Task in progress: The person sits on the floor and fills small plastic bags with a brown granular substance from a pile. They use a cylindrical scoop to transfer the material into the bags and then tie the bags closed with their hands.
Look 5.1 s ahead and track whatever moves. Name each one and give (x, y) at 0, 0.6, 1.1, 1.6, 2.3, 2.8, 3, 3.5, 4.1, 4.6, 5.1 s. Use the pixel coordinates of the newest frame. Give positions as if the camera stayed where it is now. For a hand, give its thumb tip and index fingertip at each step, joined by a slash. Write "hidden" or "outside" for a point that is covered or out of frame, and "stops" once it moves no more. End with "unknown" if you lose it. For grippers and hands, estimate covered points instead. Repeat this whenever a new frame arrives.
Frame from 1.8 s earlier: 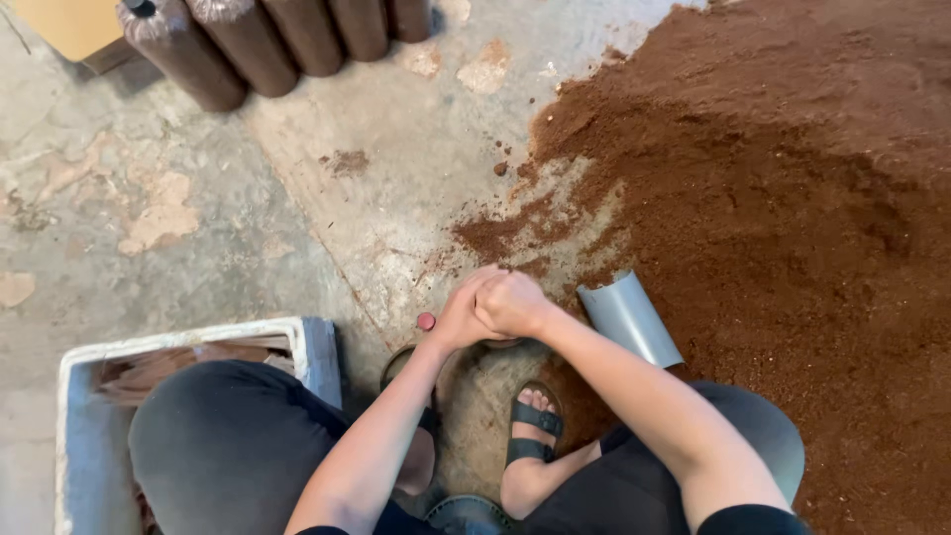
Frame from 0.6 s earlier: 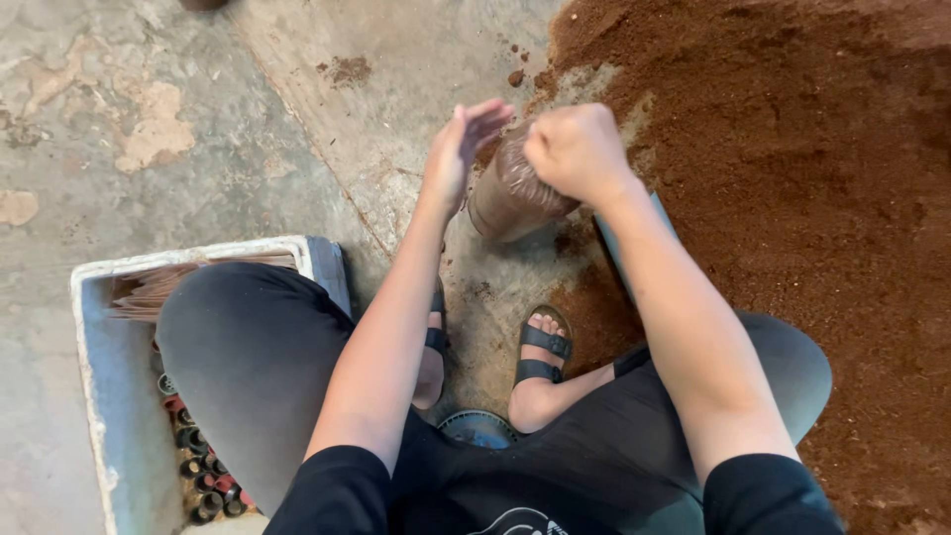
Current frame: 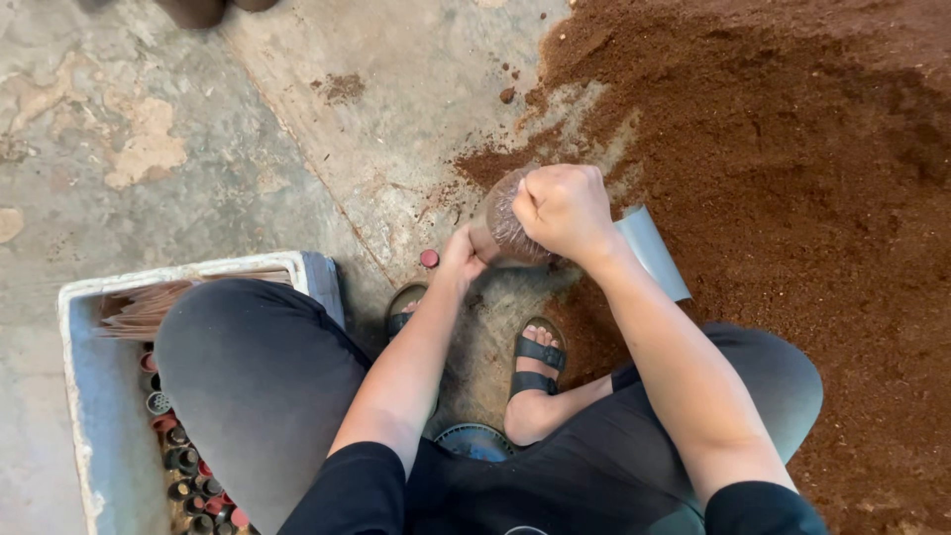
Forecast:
clear plastic bag of brown substrate: (510, 223) (512, 195) (506, 208) (510, 230) (500, 231) (506, 236) (508, 237) (494, 230) (508, 238) (502, 240) (492, 247)
left hand: (474, 217)/(490, 220) (438, 221)/(482, 214) (449, 191)/(454, 186) (508, 160)/(532, 156) (490, 189)/(505, 188) (479, 194)/(491, 196) (480, 187)/(495, 194) (475, 188)/(489, 193) (494, 265)/(511, 202) (508, 235)/(499, 233) (510, 240)/(503, 236)
right hand: (522, 183)/(547, 208) (560, 137)/(574, 166) (526, 170)/(533, 188) (512, 181)/(527, 199) (492, 213)/(503, 226) (589, 187)/(570, 192) (560, 190)/(534, 189) (519, 189)/(512, 205) (487, 284)/(532, 189) (505, 240)/(502, 194) (496, 235)/(484, 203)

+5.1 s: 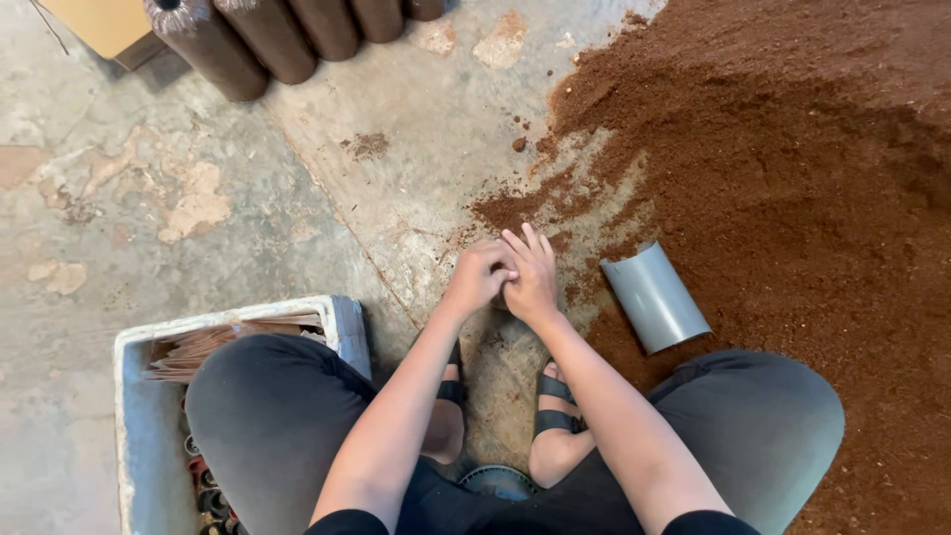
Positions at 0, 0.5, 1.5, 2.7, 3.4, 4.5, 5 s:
clear plastic bag of brown substrate: (504, 282) (502, 276) (519, 292) (533, 282) (528, 278) (525, 281) (516, 307)
small red plastic cap: (447, 293) (447, 293) (447, 293) hidden hidden hidden (497, 250)
left hand: (520, 276)/(513, 272) (472, 239)/(498, 228) (505, 242)/(527, 247) (520, 272)/(508, 252) (460, 302)/(462, 286) (467, 301)/(464, 292) (505, 261)/(503, 224)
right hand: (507, 272)/(495, 242) (478, 261)/(494, 250) (511, 265)/(518, 274) (569, 271)/(573, 266) (562, 253)/(565, 269) (574, 261)/(574, 269) (504, 282)/(519, 236)

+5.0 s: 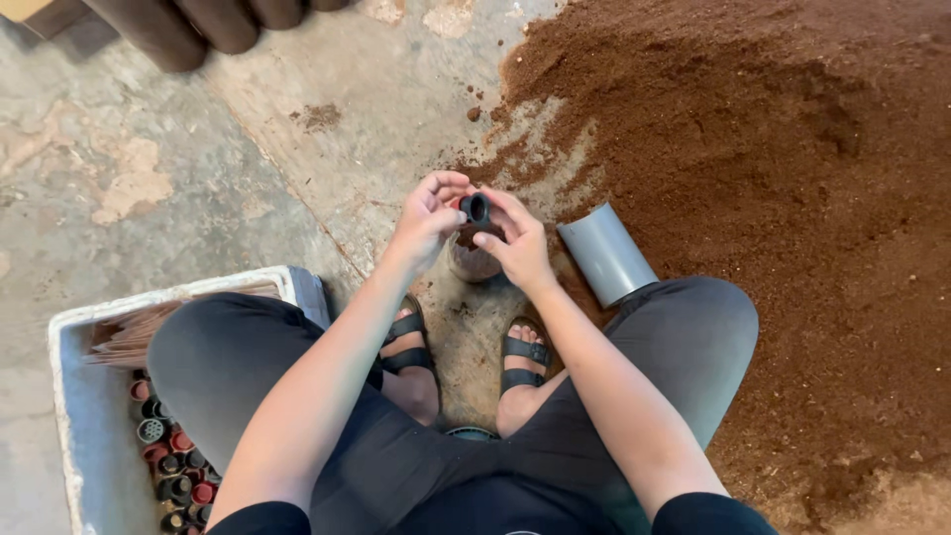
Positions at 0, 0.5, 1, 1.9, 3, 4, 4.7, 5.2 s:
small red plastic cap: (458, 204) (492, 233) (445, 227) (468, 231) (462, 230) (461, 230) (465, 231) hidden
black plastic neck ring: (477, 208) (509, 220) (553, 213) (510, 213) (517, 233) hidden (507, 235) (507, 237)
left hand: (467, 216)/(464, 180) (488, 228)/(486, 213) (440, 212)/(438, 209) (487, 244)/(481, 236) (483, 242)/(486, 224) (490, 236)/(479, 232) (484, 242)/(491, 218) (495, 245)/(494, 233)
right hand: (467, 234)/(479, 189) (492, 217)/(500, 202) (529, 219)/(532, 206) (478, 251)/(488, 202) (493, 232)/(496, 231) (490, 238)/(485, 225) (488, 238)/(491, 233) (501, 249)/(503, 217)

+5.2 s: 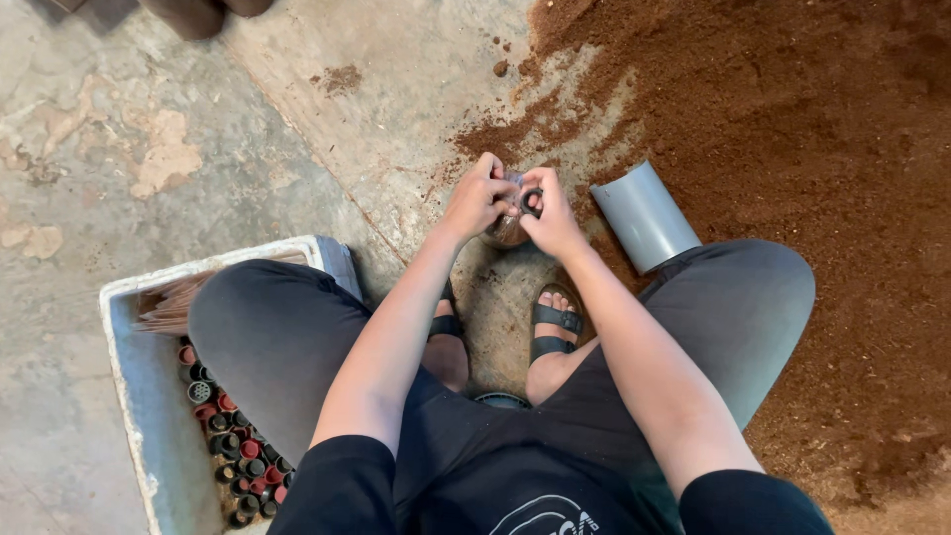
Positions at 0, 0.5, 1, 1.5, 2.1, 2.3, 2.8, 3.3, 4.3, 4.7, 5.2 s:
clear plastic bag of brown substrate: (510, 215) (516, 215) (515, 217) (506, 221) (512, 219) (512, 219) (513, 220) (513, 224) (524, 222) stops
small red plastic cap: hidden hidden hidden (485, 197) (494, 198) (494, 196) (498, 203) (499, 204) (502, 210) stops
black plastic neck ring: (532, 202) (544, 189) (515, 199) (516, 202) (517, 198) (516, 197) (515, 199) stops
right hand: (526, 216)/(527, 181) (535, 211)/(546, 174) (518, 209)/(518, 181) (505, 209)/(518, 180) (512, 208)/(534, 188) (518, 208)/(536, 196) (519, 206)/(525, 193) (518, 205)/(528, 206) (524, 186)/(522, 186) (523, 208)/(517, 192) (509, 186)/(512, 184)

